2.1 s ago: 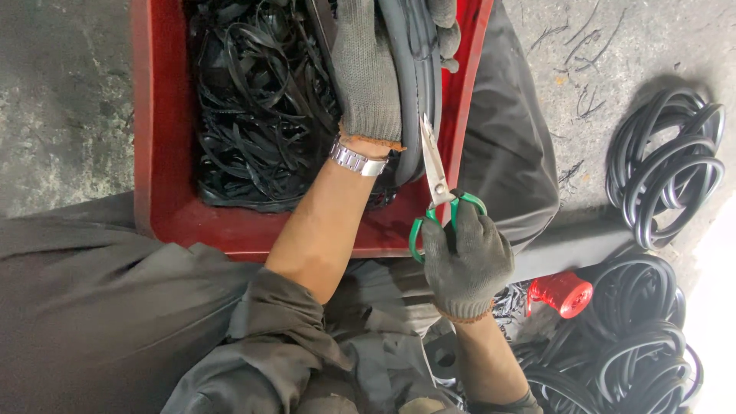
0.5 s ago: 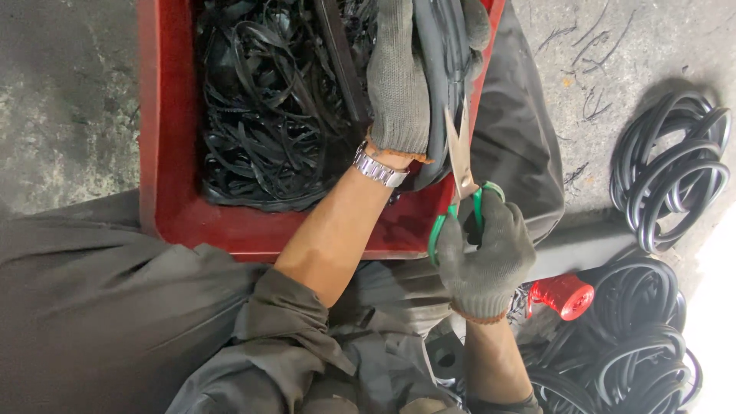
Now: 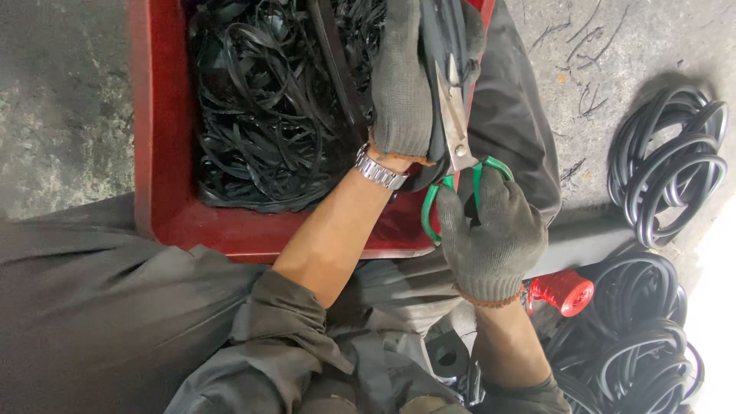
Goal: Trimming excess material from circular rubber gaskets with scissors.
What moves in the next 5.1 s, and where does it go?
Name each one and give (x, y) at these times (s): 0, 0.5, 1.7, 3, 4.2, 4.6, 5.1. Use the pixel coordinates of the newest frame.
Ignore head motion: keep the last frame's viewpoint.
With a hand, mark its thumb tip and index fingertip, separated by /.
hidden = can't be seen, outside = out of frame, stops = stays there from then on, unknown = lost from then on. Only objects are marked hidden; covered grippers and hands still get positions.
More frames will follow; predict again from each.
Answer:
green-handled scissors: (460, 151) (457, 180) (456, 204) (448, 141) (448, 169) (448, 160) (452, 157)
left hand: (404, 25)/(437, 23) (402, 26)/(421, 1) (412, 19)/(447, 7) (399, 20)/(430, 9) (401, 18)/(431, 11) (398, 23)/(421, 4) (396, 15)/(428, 9)
right hand: (444, 190)/(481, 171) (439, 210)/(477, 187) (433, 233)/(468, 213) (427, 176)/(463, 160) (432, 193)/(470, 179) (426, 192)/(461, 173) (436, 189)/(466, 187)

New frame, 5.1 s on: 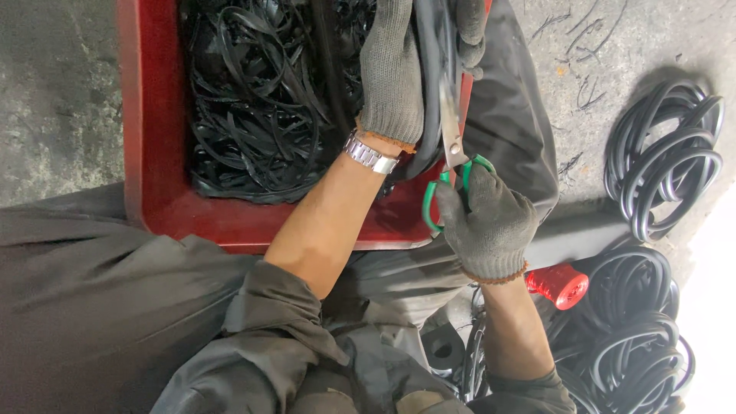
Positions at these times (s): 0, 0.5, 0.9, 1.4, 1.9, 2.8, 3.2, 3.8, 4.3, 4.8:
green-handled scissors: (454, 151) (458, 179) (454, 158) (458, 147) (467, 147) (452, 138) (448, 126) (461, 130) (457, 158) (462, 141)
black rubber ring gasket: (437, 58) (436, 58) (433, 58) (438, 56) (437, 59) (441, 43) (441, 38) (444, 40) (453, 48) (455, 47)
left hand: (398, 3)/outside outside (386, 7)/outside (398, 16)/(426, 2) outside (410, 7)/(431, 0) outside outside outside (419, 7)/outside
right hand: (437, 183)/(468, 182) (447, 206)/(466, 188) (435, 191)/(475, 172) (440, 182)/(479, 159) (449, 188)/(474, 180) (428, 171)/(465, 155) (424, 159)/(463, 140) (444, 161)/(472, 158) (433, 189)/(471, 169) (438, 168)/(476, 170)

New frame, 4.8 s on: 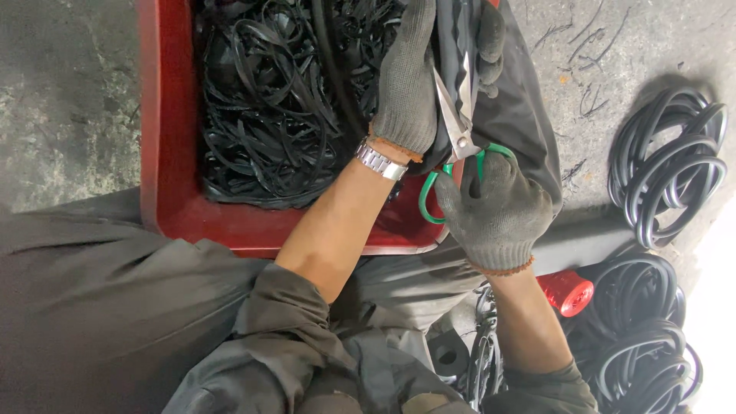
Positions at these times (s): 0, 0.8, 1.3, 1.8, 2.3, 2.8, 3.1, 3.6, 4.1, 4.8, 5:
green-handled scissors: (462, 143) (471, 153) (476, 178) (464, 139) (471, 131) (466, 170) (474, 182) (468, 151) (466, 142) (476, 143) (481, 146)
black rubber ring gasket: (454, 52) (450, 57) (484, 53) (465, 47) (459, 48) (449, 56) (482, 58) (467, 56) (461, 52) (459, 56) (466, 56)
left hand: (419, 13)/(449, 2) outside/(461, 5) (433, 45)/(445, 13) (438, 14)/(482, 21) (435, 6)/(479, 25) (409, 1)/outside (450, 50)/(459, 7) (441, 31)/(470, 25) (434, 19)/(461, 0) (432, 22)/(472, 21) (439, 27)/(472, 17)
right hand: (439, 169)/(476, 170) (451, 184)/(480, 181) (444, 202)/(483, 194) (439, 165)/(477, 171) (453, 165)/(484, 164) (451, 195)/(475, 203) (446, 205)/(478, 196) (445, 176)/(482, 184) (447, 174)/(478, 175) (456, 173)/(478, 172) (464, 172)/(483, 172)

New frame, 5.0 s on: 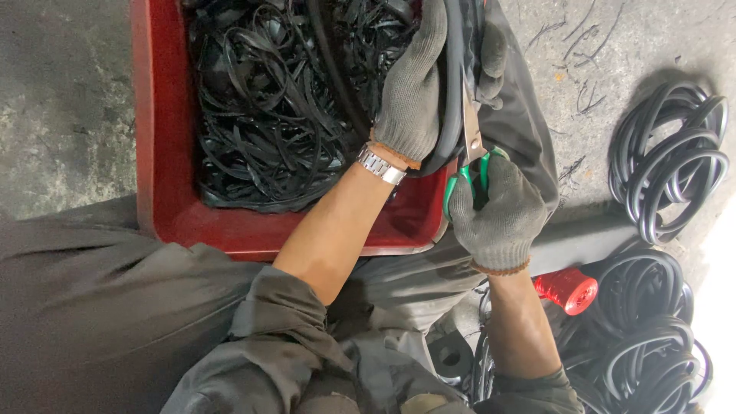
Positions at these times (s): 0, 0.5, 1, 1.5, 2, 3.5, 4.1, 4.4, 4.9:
green-handled scissors: (475, 145) (471, 157) (469, 138) (470, 136) (473, 147) (465, 169) (464, 160) (465, 169) (472, 157)
left hand: (430, 28)/(463, 16) (436, 33)/(463, 13) (439, 42)/(457, 24) (430, 20)/(456, 6) (427, 5)/(477, 40) (430, 33)/(456, 20) (424, 25)/(457, 16) (425, 23)/(464, 17) (432, 34)/(465, 24)
right hand: (459, 171)/(478, 171) (455, 181)/(479, 176) (440, 168)/(483, 162) (449, 168)/(482, 155) (474, 173)/(460, 171) (445, 199)/(477, 181) (449, 189)/(476, 176) (454, 193)/(474, 184) (455, 185)/(476, 183)

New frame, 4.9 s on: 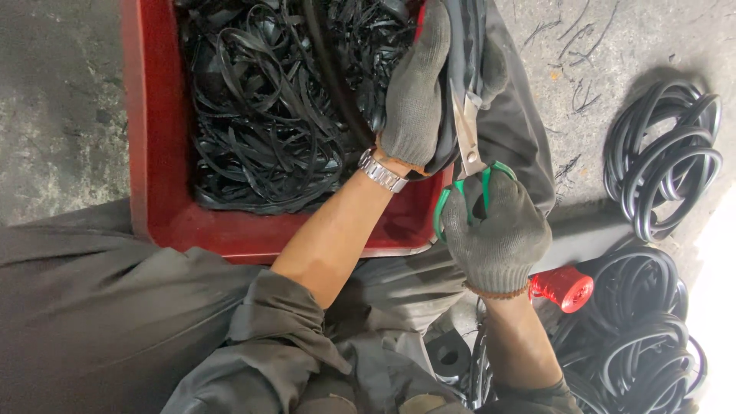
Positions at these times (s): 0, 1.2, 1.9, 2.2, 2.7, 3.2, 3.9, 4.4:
green-handled scissors: (471, 158) (452, 190) (441, 181) (442, 165) (446, 145) (455, 143) (463, 154) (464, 135)
black rubber ring gasket: (463, 55) (437, 64) (447, 56) (440, 53) (443, 51) (440, 52) (451, 54) (447, 52)
left hand: (432, 32)/(465, 22) outside/(434, 5) (413, 14)/outside (418, 36)/outside (416, 8)/(457, 8) (413, 4)/(458, 5) (411, 23)/(453, 24) (410, 24)/(433, 2)
right hand: (454, 185)/(476, 183) (442, 202)/(463, 204) (418, 207)/(449, 192) (416, 190)/(453, 182) (423, 174)/(463, 159) (439, 175)/(472, 163) (444, 187)/(479, 170) (443, 169)/(485, 148)

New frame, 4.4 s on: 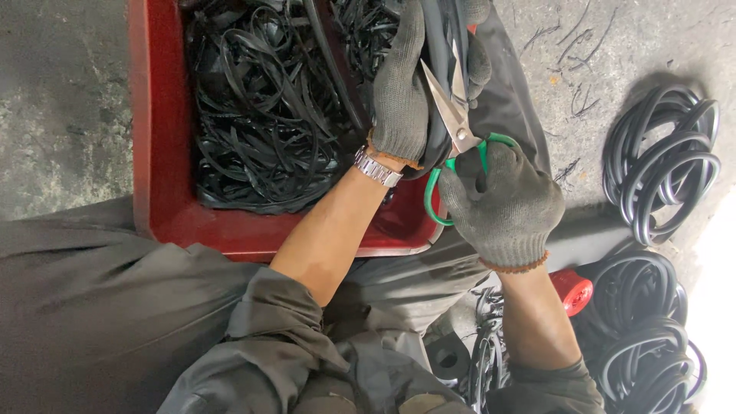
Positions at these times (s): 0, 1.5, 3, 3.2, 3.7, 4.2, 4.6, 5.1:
green-handled scissors: (461, 135) (450, 153) (453, 164) (455, 147) (457, 130) (450, 175) (455, 155) (457, 141)
black rubber ring gasket: (444, 55) (447, 51) (438, 57) (440, 56) (434, 54) (422, 58) (445, 50) (447, 50)
left hand: (408, 28)/(430, 7) (412, 7)/(468, 41) (394, 10)/(450, 17) (398, 15)/(457, 22) (396, 16)/(459, 21) outside (401, 21)/(433, 11) (411, 9)/(474, 38)
right hand: (441, 168)/(482, 147) (425, 179)/(465, 176) (438, 189)/(469, 186) (438, 173)/(472, 169) (440, 167)/(476, 164) (441, 194)/(465, 194) (434, 178)/(471, 175) (436, 171)/(472, 164)

